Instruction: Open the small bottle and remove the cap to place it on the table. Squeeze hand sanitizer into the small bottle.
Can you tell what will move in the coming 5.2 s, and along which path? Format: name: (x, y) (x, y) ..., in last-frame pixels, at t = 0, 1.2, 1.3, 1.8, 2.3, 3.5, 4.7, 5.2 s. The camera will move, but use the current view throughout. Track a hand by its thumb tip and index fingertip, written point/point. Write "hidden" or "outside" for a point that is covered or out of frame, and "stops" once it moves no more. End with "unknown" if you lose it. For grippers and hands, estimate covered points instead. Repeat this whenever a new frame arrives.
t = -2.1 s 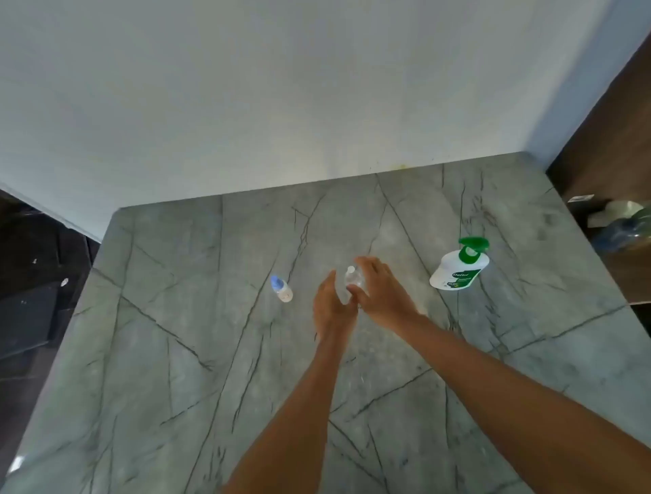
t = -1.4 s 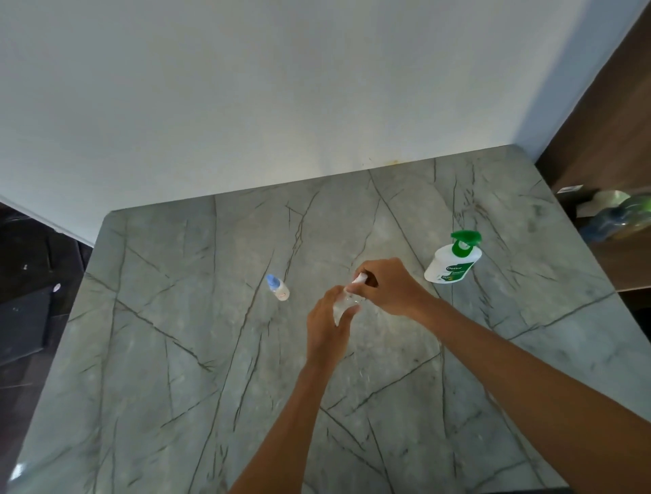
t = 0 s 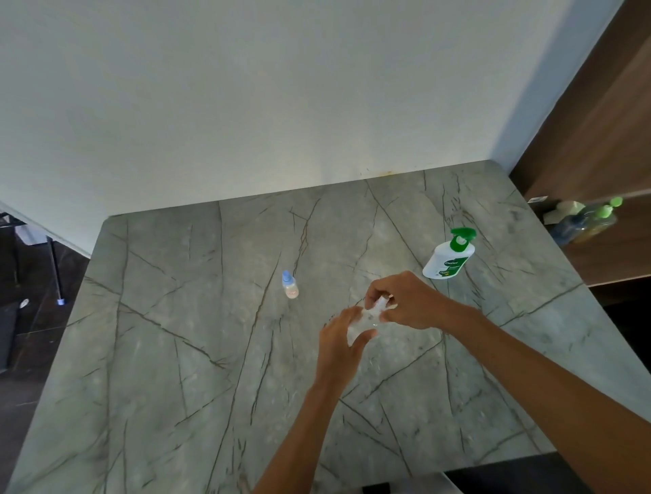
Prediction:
small clear plastic bottle: (362, 325) (346, 339) (341, 339) (327, 341) (328, 341) (348, 343) (343, 367) (350, 370)
white spray cap with dip tube: (381, 304) (404, 242) (385, 249) (327, 272) (323, 277) (335, 289) hidden hidden
white sanitizer bottle with green pump: (449, 259) (449, 259) (449, 259) (449, 259) (449, 259) (448, 261) (407, 392) (409, 383)
left hand: (376, 329)/(365, 310) (363, 338)/(348, 322) (359, 338)/(341, 322) (342, 341)/(327, 325) (344, 340)/(329, 325) (366, 344)/(347, 327) (360, 372)/(348, 348) (365, 372)/(356, 357)
right hand: (376, 323)/(367, 306) (392, 249)/(392, 246) (377, 257)/(375, 253) (328, 277)/(322, 270) (326, 288)/(317, 270) (443, 262)/(464, 226) (384, 389)/(410, 359) (379, 382)/(376, 355)

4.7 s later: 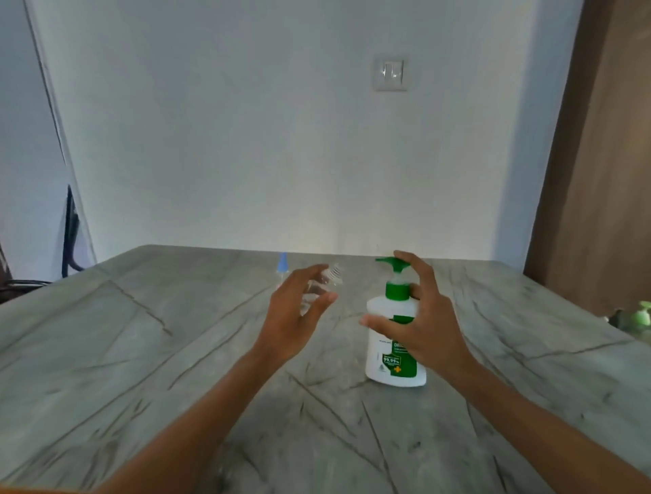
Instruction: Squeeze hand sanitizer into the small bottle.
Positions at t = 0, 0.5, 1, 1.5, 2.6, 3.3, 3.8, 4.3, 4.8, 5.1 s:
white sanitizer bottle with green pump: (396, 334) (398, 324) (391, 324) (390, 323) (385, 322) (381, 322) (380, 326) stops
left hand: (336, 293)/(327, 267) (343, 297)/(335, 276) (336, 295)/(329, 273) (339, 299)/(332, 275) (337, 296)/(329, 274) (335, 292)/(326, 269) (333, 294)/(325, 271) (334, 295)/(323, 270) (337, 304)/(323, 274) (336, 306)/(317, 270)
right hand: (364, 320)/(395, 257) (360, 322)/(357, 258) (347, 322)/(349, 259) (349, 319)/(350, 265) (345, 319)/(346, 259) (342, 320)/(344, 256) (346, 327)/(347, 262) (345, 327)/(346, 255) (345, 327)/(346, 264) (342, 327)/(340, 257)

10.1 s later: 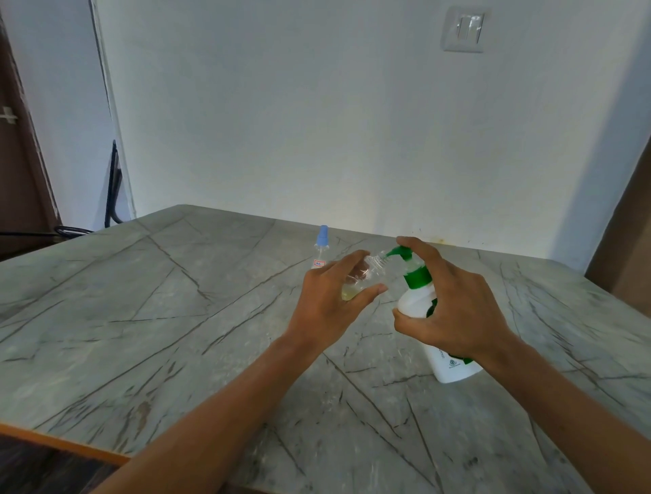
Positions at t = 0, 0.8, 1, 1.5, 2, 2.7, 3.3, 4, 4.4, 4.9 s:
right hand: (392, 317)/(403, 238) (391, 315)/(404, 233) (392, 316)/(402, 239) (393, 314)/(404, 246) (390, 314)/(399, 247) (389, 314)/(400, 241) (392, 314)/(404, 246) (391, 314)/(403, 252) (390, 315)/(402, 233) (391, 314)/(404, 251)

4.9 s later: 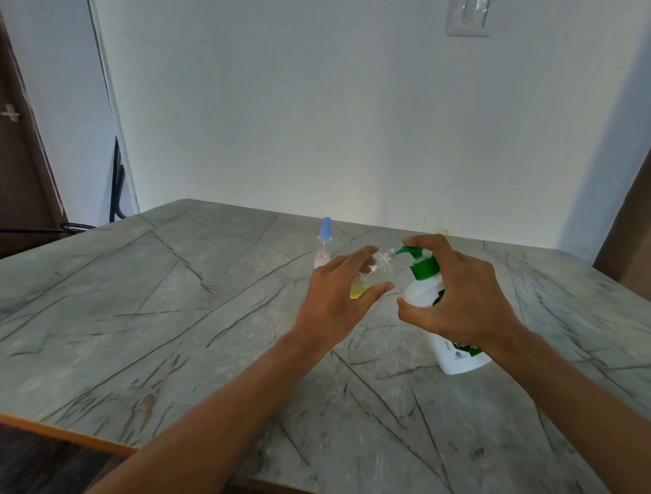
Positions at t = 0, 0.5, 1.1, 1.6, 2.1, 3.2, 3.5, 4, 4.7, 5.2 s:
right hand: (395, 306)/(408, 241) (396, 307)/(406, 226) (395, 306)/(407, 241) (395, 307)/(405, 231) (396, 306)/(409, 240) (397, 306)/(401, 231) (402, 312)/(402, 240) (406, 310)/(405, 241) (398, 304)/(409, 240) (397, 307)/(407, 229)

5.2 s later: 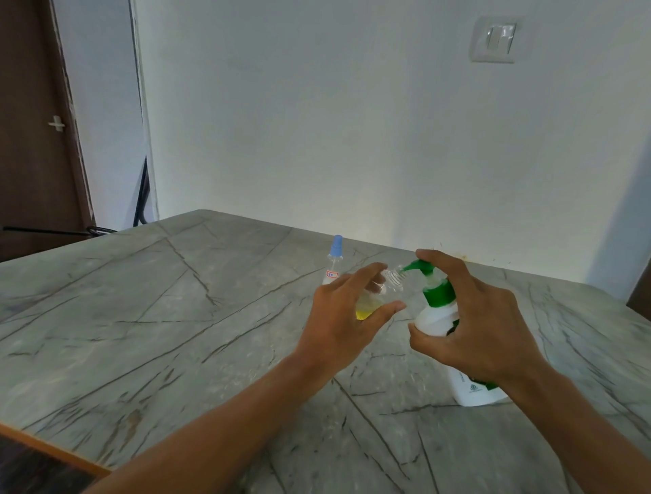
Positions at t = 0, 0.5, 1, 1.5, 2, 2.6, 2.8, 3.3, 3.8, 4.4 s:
right hand: (406, 335)/(420, 252) (408, 334)/(424, 259) (404, 335)/(423, 250) (408, 333)/(424, 262) (407, 336)/(422, 250) (409, 333)/(425, 259) (407, 336)/(424, 247) (409, 334)/(424, 263) (408, 335)/(425, 250) (409, 333)/(424, 265)

